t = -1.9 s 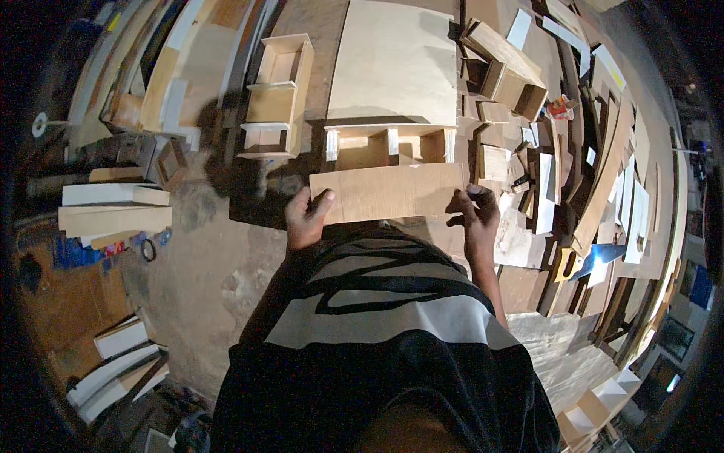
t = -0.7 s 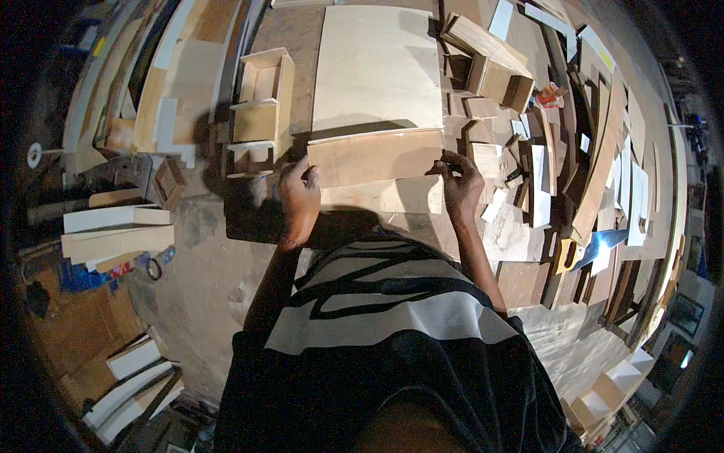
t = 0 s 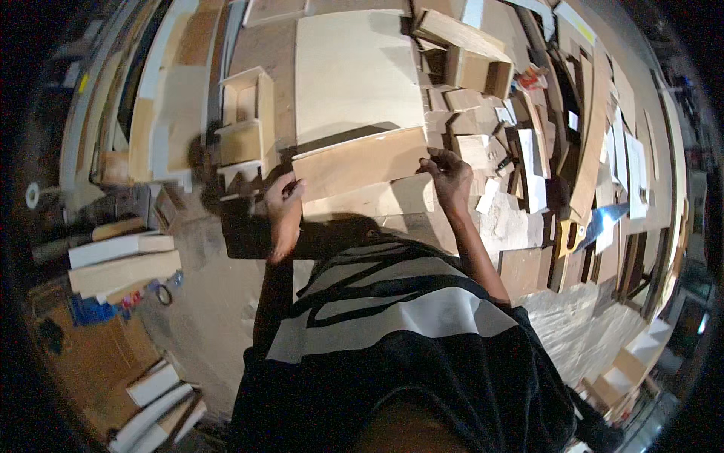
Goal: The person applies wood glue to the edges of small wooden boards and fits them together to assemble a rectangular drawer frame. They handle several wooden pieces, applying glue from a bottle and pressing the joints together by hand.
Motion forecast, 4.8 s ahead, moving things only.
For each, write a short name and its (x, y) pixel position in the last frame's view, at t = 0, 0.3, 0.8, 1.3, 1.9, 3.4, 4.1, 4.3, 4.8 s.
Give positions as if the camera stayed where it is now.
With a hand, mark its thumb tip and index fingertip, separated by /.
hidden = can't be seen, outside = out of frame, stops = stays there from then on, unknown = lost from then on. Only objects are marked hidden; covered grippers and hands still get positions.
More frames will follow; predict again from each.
thin rectangular plywood panel: (362, 163) (357, 163) (356, 158) (359, 159) (356, 163) (345, 165) (366, 147) (366, 145) (346, 161)
left hand: (304, 184)/(302, 175) (294, 181)/(292, 177) (294, 179)/(287, 170) (336, 194)/(326, 165) (337, 193)/(327, 164) (327, 195)/(286, 174) (356, 164)/(341, 158) (355, 163)/(336, 156) (326, 191)/(293, 179)
right hand: (424, 161)/(430, 153) (421, 160)/(426, 155) (420, 159)/(428, 151) (369, 186)/(367, 156) (362, 194)/(358, 161) (338, 195)/(322, 140) (333, 189)/(321, 136) (333, 189)/(320, 136) (382, 139)/(396, 102)

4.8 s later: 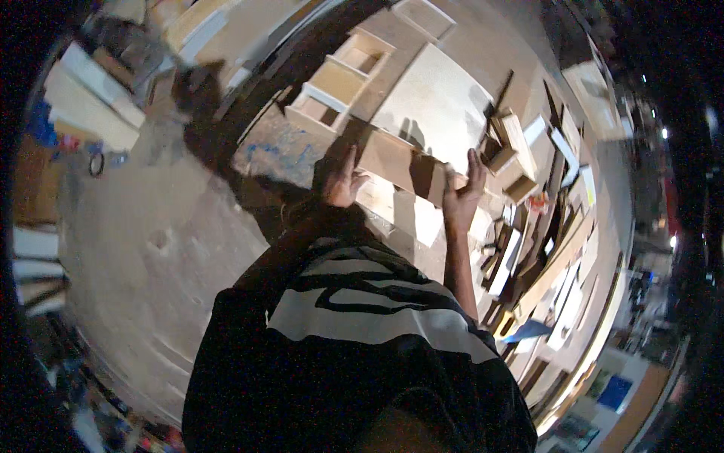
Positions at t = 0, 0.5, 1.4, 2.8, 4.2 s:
thin rectangular plywood panel: (407, 165) (411, 168) (404, 159) (415, 167) (421, 171)
left hand: (365, 176)/(353, 145) (357, 133)/(358, 129) (346, 129)/(349, 122) (370, 140)/(377, 120) (429, 202)/(448, 191)
right hand: (448, 171)/(473, 155) (463, 194)/(455, 197) (450, 184)/(448, 194) (432, 202)/(441, 198) (426, 204)/(439, 199)

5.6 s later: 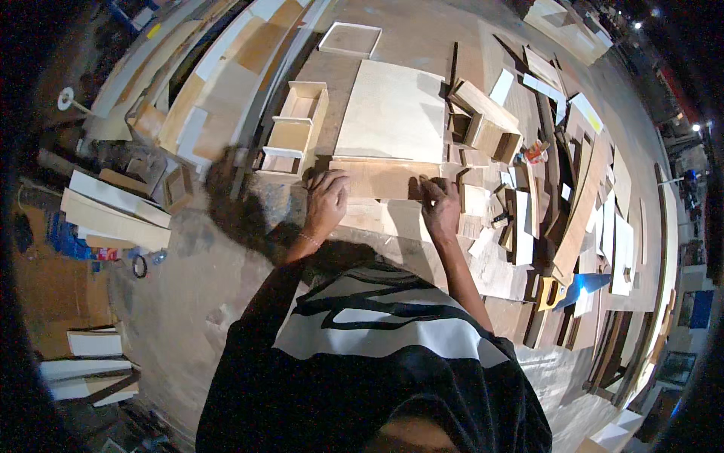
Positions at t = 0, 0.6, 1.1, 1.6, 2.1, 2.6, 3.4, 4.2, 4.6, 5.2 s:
thin rectangular plywood panel: (385, 180) (382, 181) (383, 183) (383, 180) (380, 179) (381, 178) (444, 160) (438, 237) (457, 224) (485, 186)
left hand: (345, 187)/(347, 178) (334, 178)/(329, 175) (336, 178)/(334, 179) (328, 180)/(329, 183) (323, 183)/(322, 180) (327, 181)/(327, 180) (354, 193)/(359, 191) (393, 262)/(398, 257) (419, 253)/(423, 247) (454, 223)/(457, 219)
right hand: (431, 194)/(426, 178) (388, 179)/(389, 171) (388, 180)/(390, 173) (411, 198)/(420, 182) (410, 201)/(412, 189) (412, 203)/(410, 189) (451, 217)/(456, 211) (430, 269)/(428, 260) (463, 256)/(454, 248) (501, 232)/(482, 226)

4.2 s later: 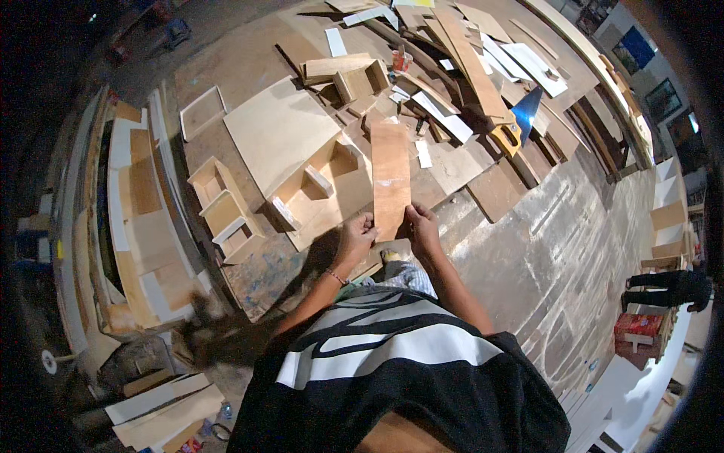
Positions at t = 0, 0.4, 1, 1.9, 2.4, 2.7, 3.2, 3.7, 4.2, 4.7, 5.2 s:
thin rectangular plywood panel: (390, 179) (394, 158) (386, 114) (383, 140) (389, 150) stops
red plastic glue container: (400, 59) (400, 59) (400, 59) (400, 59) (400, 59) (400, 59) (406, 47) (391, 88) (409, 122) (421, 133) (431, 136)
left hand: (379, 228)/(378, 221) (389, 204)/(388, 197) (391, 159)/(390, 155) (390, 153)/(383, 147) (403, 105)/(398, 101) (410, 86)/(402, 78) (408, 88)/(396, 74) (400, 107)/(378, 82) (420, 121)/(394, 106) (426, 134)/(405, 115) (430, 136)/(420, 117)
right hand: (407, 205)/(400, 202) (420, 174)/(409, 176) (428, 132)/(412, 142) (410, 136)/(409, 132) (413, 86)/(413, 88) (407, 72)/(415, 61) (409, 53)/(414, 46) (410, 102)/(406, 71) (430, 135)/(432, 113) (450, 121)/(457, 111) (454, 124)/(457, 121)

